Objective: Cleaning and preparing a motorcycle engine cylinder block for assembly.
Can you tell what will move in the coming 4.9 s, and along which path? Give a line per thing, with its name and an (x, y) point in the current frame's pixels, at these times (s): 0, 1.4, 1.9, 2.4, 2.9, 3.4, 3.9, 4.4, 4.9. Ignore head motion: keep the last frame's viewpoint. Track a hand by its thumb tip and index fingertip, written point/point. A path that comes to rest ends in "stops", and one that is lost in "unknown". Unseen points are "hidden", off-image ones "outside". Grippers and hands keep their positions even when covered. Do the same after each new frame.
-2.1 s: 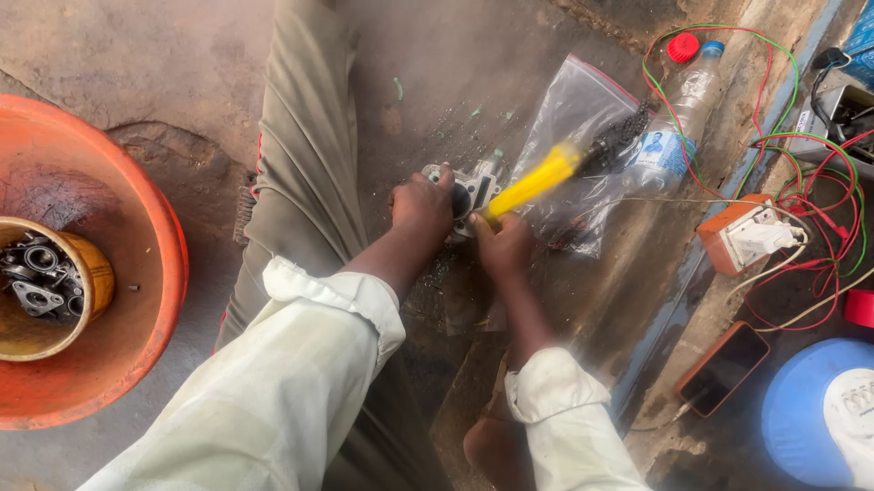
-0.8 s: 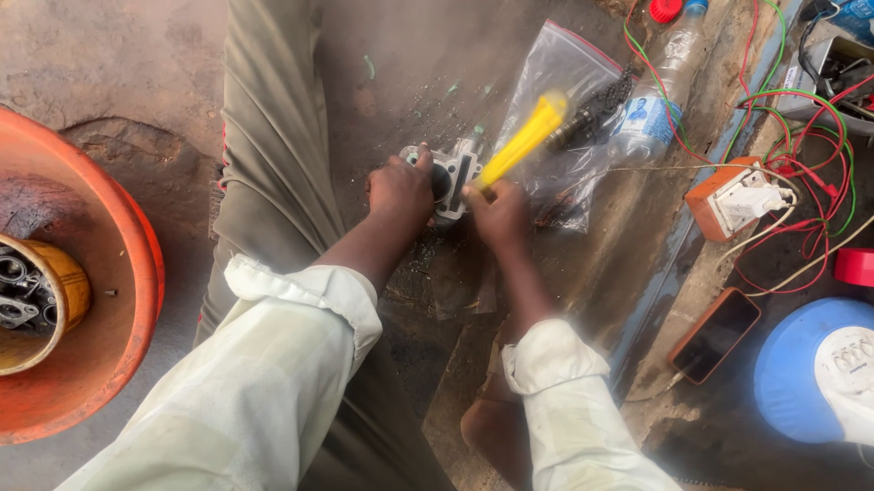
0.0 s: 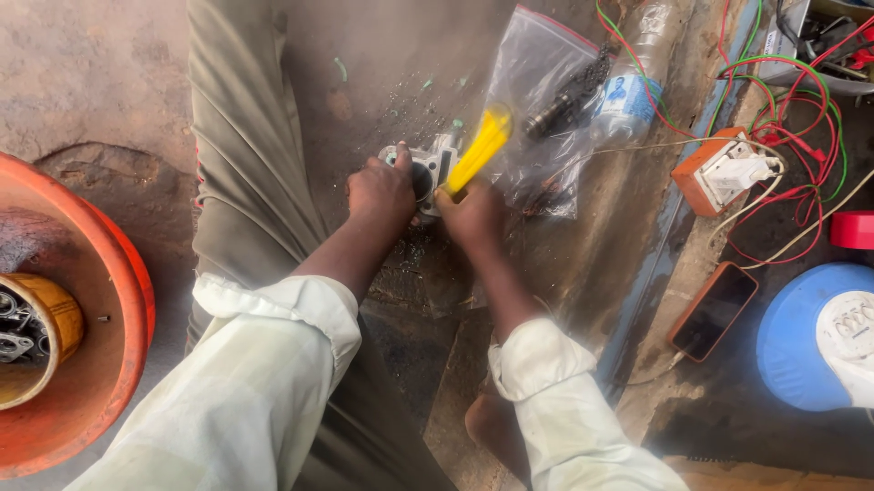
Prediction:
yellow-handled scraper knife: (474, 155) (495, 169) (499, 170) (495, 167) (484, 167) (481, 159) (541, 170) (544, 178) (544, 178)
right hand: (437, 193)/(449, 189) (437, 199)/(454, 211) (437, 199)/(454, 211) (436, 197)/(449, 202) (432, 193)/(445, 196) (433, 189)/(450, 193) (477, 197)/(492, 203) (683, 321)/(694, 328) (702, 338)/(700, 355)

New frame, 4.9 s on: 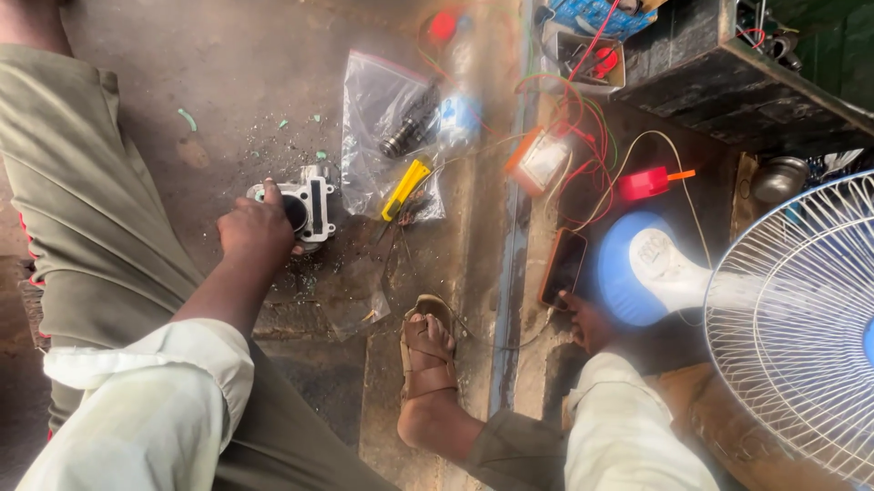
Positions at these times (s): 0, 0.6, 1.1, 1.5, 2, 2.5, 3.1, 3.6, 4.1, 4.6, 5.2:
yellow-handled scraper knife: (404, 190) (404, 190) (404, 190) (404, 190) (404, 190) (404, 190) (404, 190) (404, 190) (404, 190) (397, 179) (389, 205)
left hand: (303, 245)/(264, 179) (306, 249)/(266, 182) (308, 248)/(269, 182) (310, 241)/(273, 180) (306, 244)/(271, 183) (309, 246)/(272, 183) (305, 243)/(269, 183) (309, 239)/(255, 176) (286, 236)/(273, 171) (304, 257)/(264, 180) (307, 257)/(258, 181)
right hand: (562, 292)/(566, 306) (565, 290)/(565, 310) (565, 291)/(566, 310) (553, 247)/(572, 263) (415, 217)/(424, 211) (359, 181)/(366, 168) (362, 268)/(357, 265) (371, 216)/(400, 218) (375, 229)/(394, 230) (357, 217)/(359, 213) (328, 216)/(331, 208)

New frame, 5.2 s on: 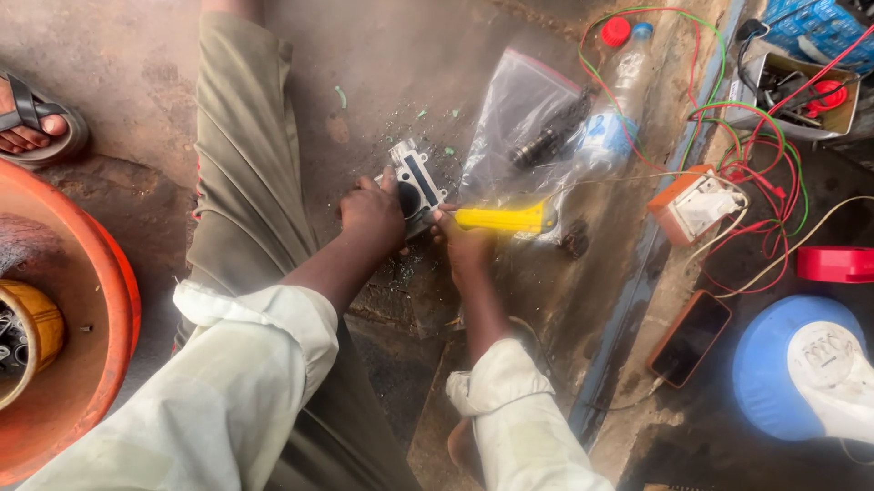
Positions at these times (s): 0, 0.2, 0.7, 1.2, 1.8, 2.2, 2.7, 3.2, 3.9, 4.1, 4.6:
yellow-handled scraper knife: (500, 218) (496, 215) (524, 208) (494, 237) (503, 186) (488, 180) (485, 184) (485, 179) (484, 184) (488, 182) (481, 181)
left hand: (406, 250)/(381, 166) (406, 249)/(382, 162) (406, 240)/(381, 162) (402, 248)/(380, 167) (392, 225)/(399, 167) (389, 218)/(395, 170) (395, 220)/(396, 171) stops
right hand: (436, 214)/(441, 207) (436, 211)/(439, 206) (465, 204)/(468, 199) (454, 217)/(457, 194) (443, 209)/(448, 203) (436, 214)/(449, 214) stops

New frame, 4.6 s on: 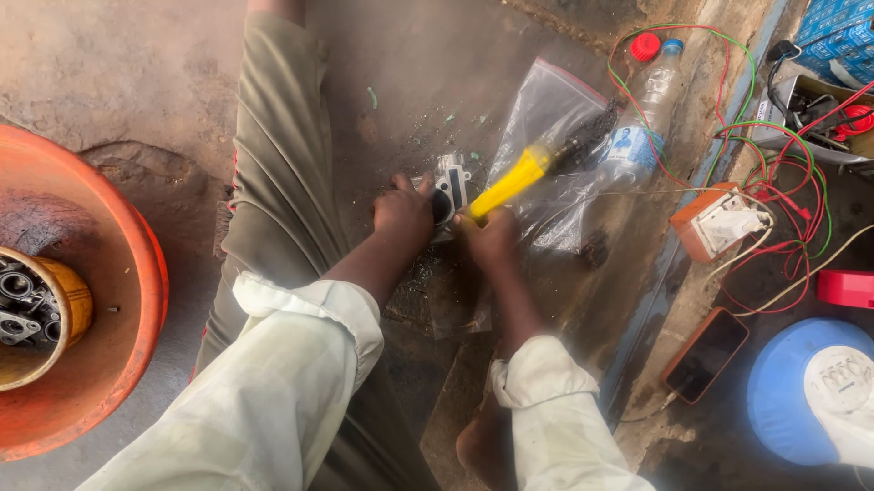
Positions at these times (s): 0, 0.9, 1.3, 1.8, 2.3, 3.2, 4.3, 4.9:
silver engine cylinder block: (444, 198) (445, 199) (446, 199) (428, 205) (430, 185) (432, 183) (438, 183) (441, 185)
yellow-handled scraper knife: (507, 185) (525, 199) (525, 212) (518, 213) (508, 194) (505, 210) (520, 212) (520, 257)
left hand: (420, 215)/(422, 170) (420, 218)/(422, 168) (423, 215)/(423, 168) (410, 257)/(401, 195) (444, 101)/(470, 60) (401, 212)/(414, 155) (403, 208)/(416, 156) (410, 202)/(402, 162)
right hand: (458, 218)/(464, 213) (468, 209)/(478, 216) (466, 212)/(478, 209) (473, 224)/(480, 225) (463, 207)/(462, 211) (446, 208)/(452, 203) (465, 212)/(468, 209) (496, 246)/(470, 234)

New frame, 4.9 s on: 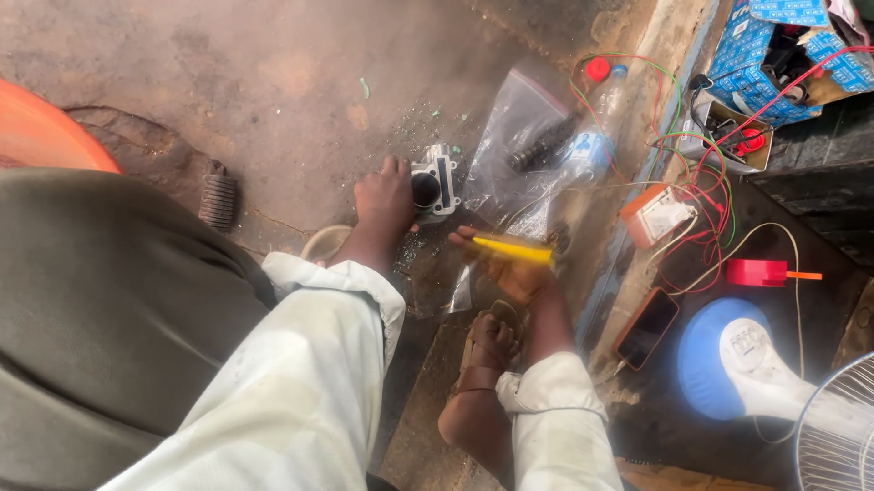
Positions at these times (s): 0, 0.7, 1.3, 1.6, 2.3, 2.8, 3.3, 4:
yellow-handled scraper knife: (511, 250) (460, 251) (454, 249) (452, 246) (455, 285) (445, 235) (454, 247) (451, 301)
left hand: (407, 199)/(401, 162) (421, 234)/(397, 152) (412, 235)/(420, 160) (410, 210)/(418, 157) (422, 217)/(419, 158) (420, 217)/(418, 159) stops
right hand: (490, 239)/(465, 229) (452, 230)/(462, 207) (443, 229)/(448, 205) (444, 230)/(447, 212) (443, 227)/(446, 212) (444, 227)/(446, 209) (446, 226)/(450, 210) (450, 223)/(454, 210)

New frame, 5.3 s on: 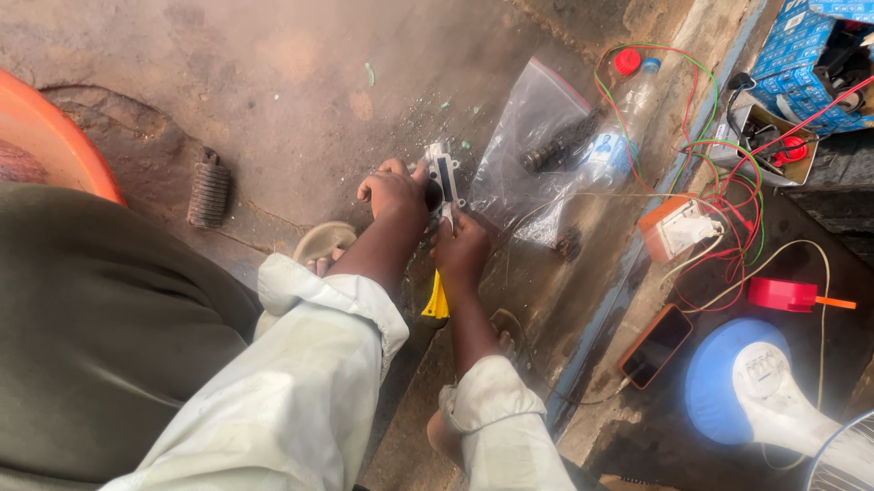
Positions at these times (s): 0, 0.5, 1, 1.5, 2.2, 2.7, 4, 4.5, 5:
silver engine cylinder block: (437, 185) (437, 187) (437, 186) (435, 184) (438, 188) (429, 211) (439, 203) stops
yellow-handled scraper knife: (438, 285) (439, 284) (438, 287) (455, 294) hidden hidden (501, 287) stops
left hand: (414, 200)/(418, 154) (413, 207)/(417, 156) (416, 210)/(419, 154) (423, 227)/(416, 154) (425, 226)/(420, 154) (421, 207)/(441, 176) (412, 233)/(438, 163) (415, 252)/(438, 164) (414, 251)/(438, 166)
right hand: (443, 220)/(450, 204) (447, 220)/(454, 203) (443, 220)/(451, 202) (449, 214)/(461, 204) (474, 212)/(481, 211) (446, 224)/(451, 214) (442, 233)/(444, 227) (446, 233)/(448, 225) (449, 233)/(451, 226)

